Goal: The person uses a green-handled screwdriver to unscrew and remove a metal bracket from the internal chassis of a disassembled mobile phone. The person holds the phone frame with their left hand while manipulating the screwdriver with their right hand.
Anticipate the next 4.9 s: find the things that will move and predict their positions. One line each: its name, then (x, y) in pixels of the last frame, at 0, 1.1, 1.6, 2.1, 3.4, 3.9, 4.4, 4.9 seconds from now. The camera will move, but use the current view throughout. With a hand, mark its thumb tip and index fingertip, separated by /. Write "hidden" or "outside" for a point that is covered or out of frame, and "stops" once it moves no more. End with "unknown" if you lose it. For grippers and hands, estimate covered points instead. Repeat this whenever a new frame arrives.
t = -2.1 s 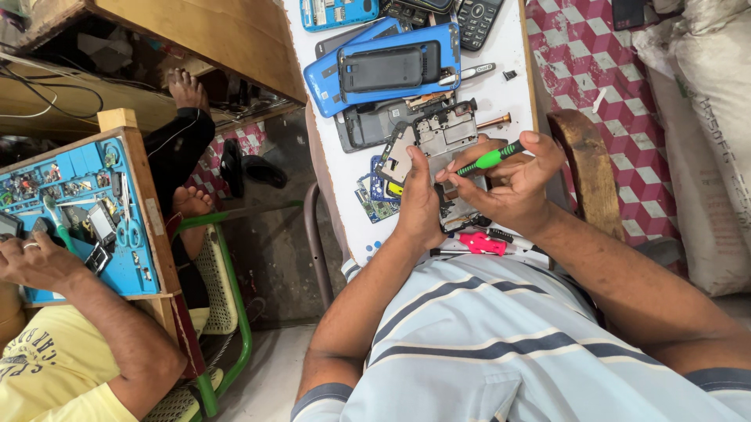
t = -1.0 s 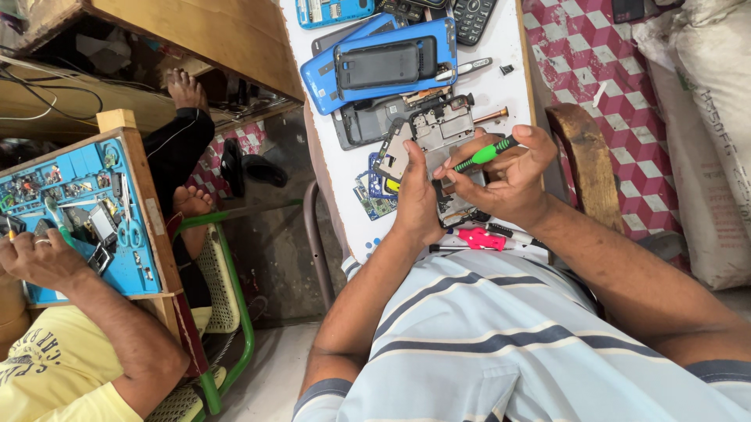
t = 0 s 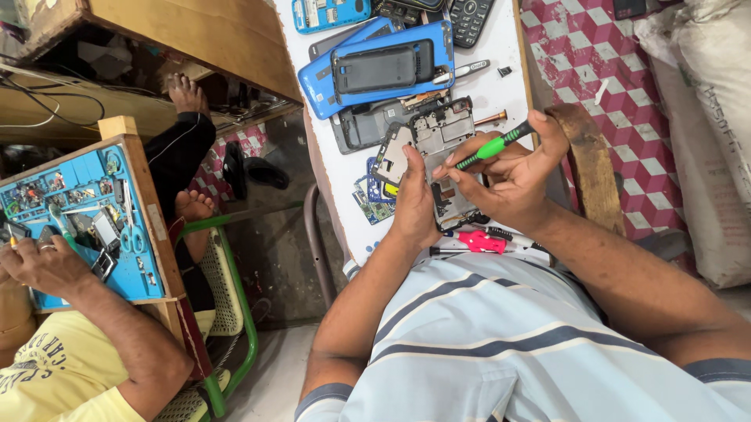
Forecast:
green and black screwdriver: (488, 150) (479, 166) (479, 162) (483, 156) (485, 152) (476, 164) stops
right hand: (457, 174)/(521, 118) (449, 183)/(498, 150) (453, 186)/(505, 133) (454, 177)/(512, 129) (455, 178)/(515, 121) (446, 183)/(498, 145) stops

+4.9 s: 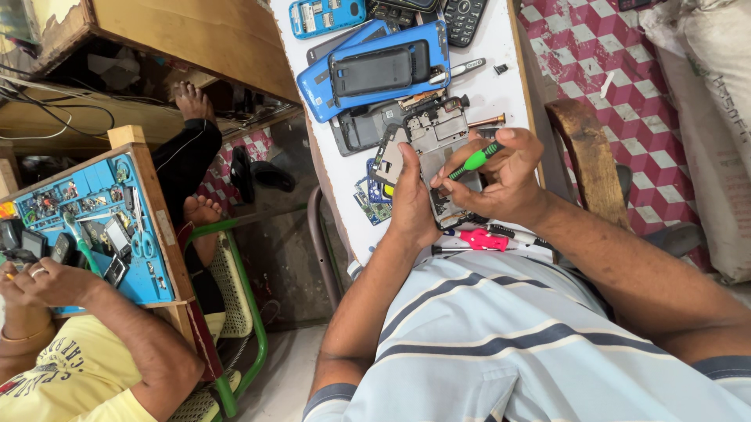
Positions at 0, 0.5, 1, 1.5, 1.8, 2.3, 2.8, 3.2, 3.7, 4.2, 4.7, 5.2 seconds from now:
green and black screwdriver: (474, 162) (484, 149) (472, 168) (470, 168) (482, 154) (473, 166) (475, 159) (476, 158) (473, 163) (488, 159) (482, 159) (476, 157)
right hand: (447, 183)/(491, 141) (455, 177)/(511, 113) (444, 185)/(488, 150) (444, 185)/(484, 151) (452, 183)/(505, 129) (445, 182)/(490, 154) (449, 182)/(495, 135) (447, 182)/(497, 134) (448, 183)/(490, 141) (458, 173)/(520, 137) (450, 173)/(510, 137) (446, 177)/(495, 135)

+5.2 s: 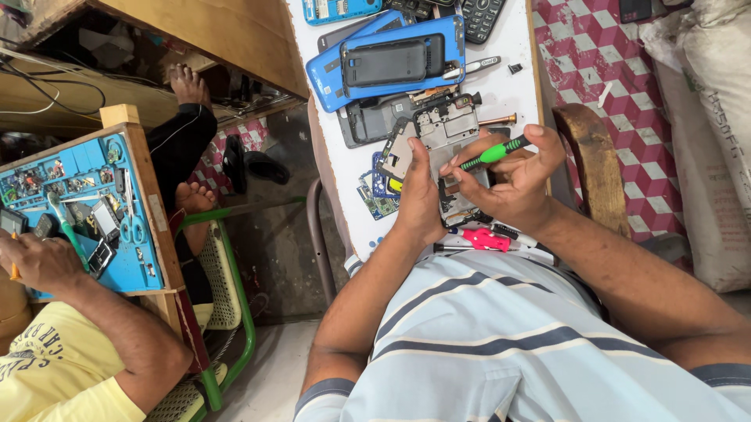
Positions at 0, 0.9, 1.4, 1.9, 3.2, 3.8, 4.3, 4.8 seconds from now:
green and black screwdriver: (492, 155) (497, 154) (494, 153) (520, 166) (504, 166) (513, 151) (514, 151) (516, 145)
left hand: (408, 140)/(458, 130) (410, 137)/(463, 134) (411, 138)/(467, 133) (413, 142)/(463, 132) (402, 137)/(473, 126) (406, 132)/(482, 122) (412, 136)/(468, 124) (411, 136)/(462, 125)
right hand: (459, 174)/(515, 133) (464, 172)/(524, 132) (465, 176)/(522, 130) (476, 182)/(564, 146) (468, 173)/(538, 150) (476, 165)/(559, 128) (476, 166)/(558, 130) (478, 165)/(564, 116)

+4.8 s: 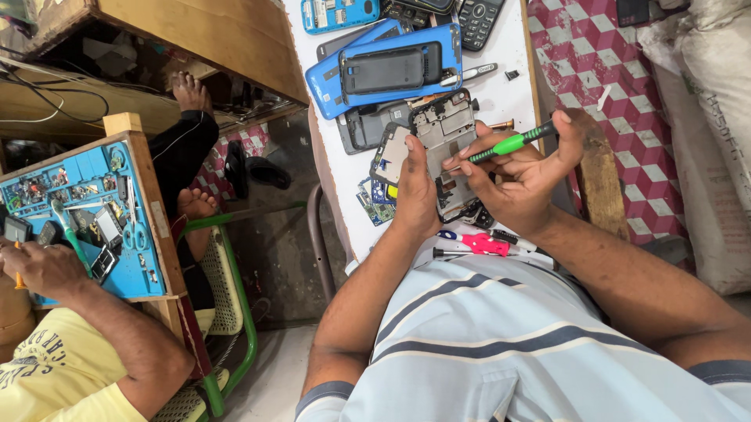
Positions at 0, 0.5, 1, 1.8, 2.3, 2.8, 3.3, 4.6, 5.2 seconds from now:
green and black screwdriver: (506, 147) (491, 156) (502, 150) (494, 154) (493, 154) (490, 155) stops
left hand: (404, 140)/(454, 128) (394, 134)/(468, 127) (397, 139)/(453, 124) (398, 132)/(469, 126) (398, 134)/(471, 125) (399, 135)/(460, 128) stops
right hand: (470, 167)/(550, 118) (456, 171)/(516, 134) (465, 168)/(545, 122) (458, 170)/(521, 133) (456, 172)/(520, 132) (456, 175)/(516, 134) stops

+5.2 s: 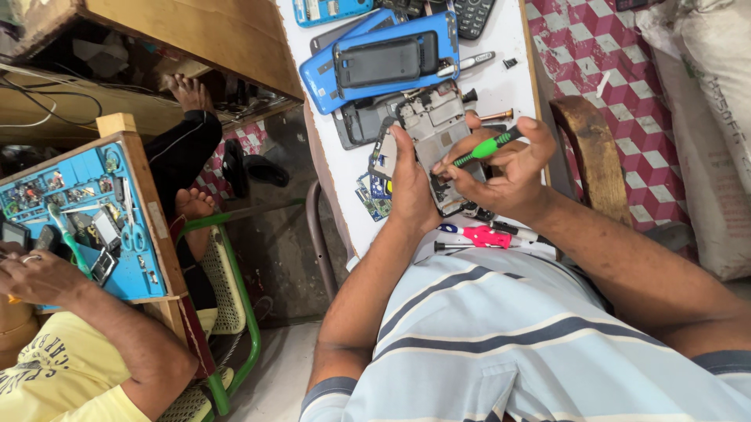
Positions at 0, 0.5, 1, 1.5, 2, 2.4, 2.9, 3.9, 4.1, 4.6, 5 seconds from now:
green and black screwdriver: (482, 150) (493, 143) (489, 145) (483, 150) (482, 150) (480, 151) (497, 139) (491, 144) (489, 152) (491, 143) (481, 151)
right hand: (452, 172)/(508, 126) (458, 164)/(528, 114) (455, 165)/(524, 118) (449, 168)/(510, 129) (447, 171)/(503, 131) (448, 173)/(505, 130) (462, 165)/(535, 111) (458, 166)/(526, 115) (454, 172)/(515, 130) (457, 165)/(524, 114) (452, 172)/(511, 123)

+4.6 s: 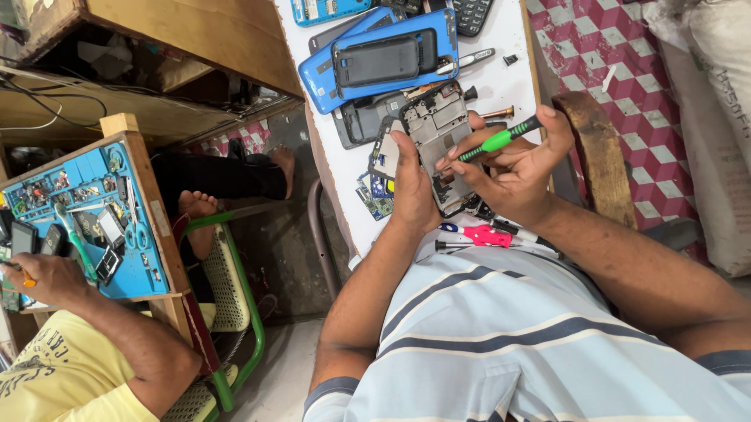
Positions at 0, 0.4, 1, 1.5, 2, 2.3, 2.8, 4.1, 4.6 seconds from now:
green and black screwdriver: (494, 143) (484, 150) (488, 151) (484, 153) (484, 149) (491, 148) (482, 162) (482, 157) (482, 154)
right hand: (460, 165)/(527, 113) (455, 172)/(513, 123) (456, 170)/(517, 126) (453, 173)/(510, 130) (452, 174)/(508, 125) (457, 171)/(524, 121) (450, 177)/(506, 145) (450, 173)/(505, 133) (452, 176)/(503, 128)

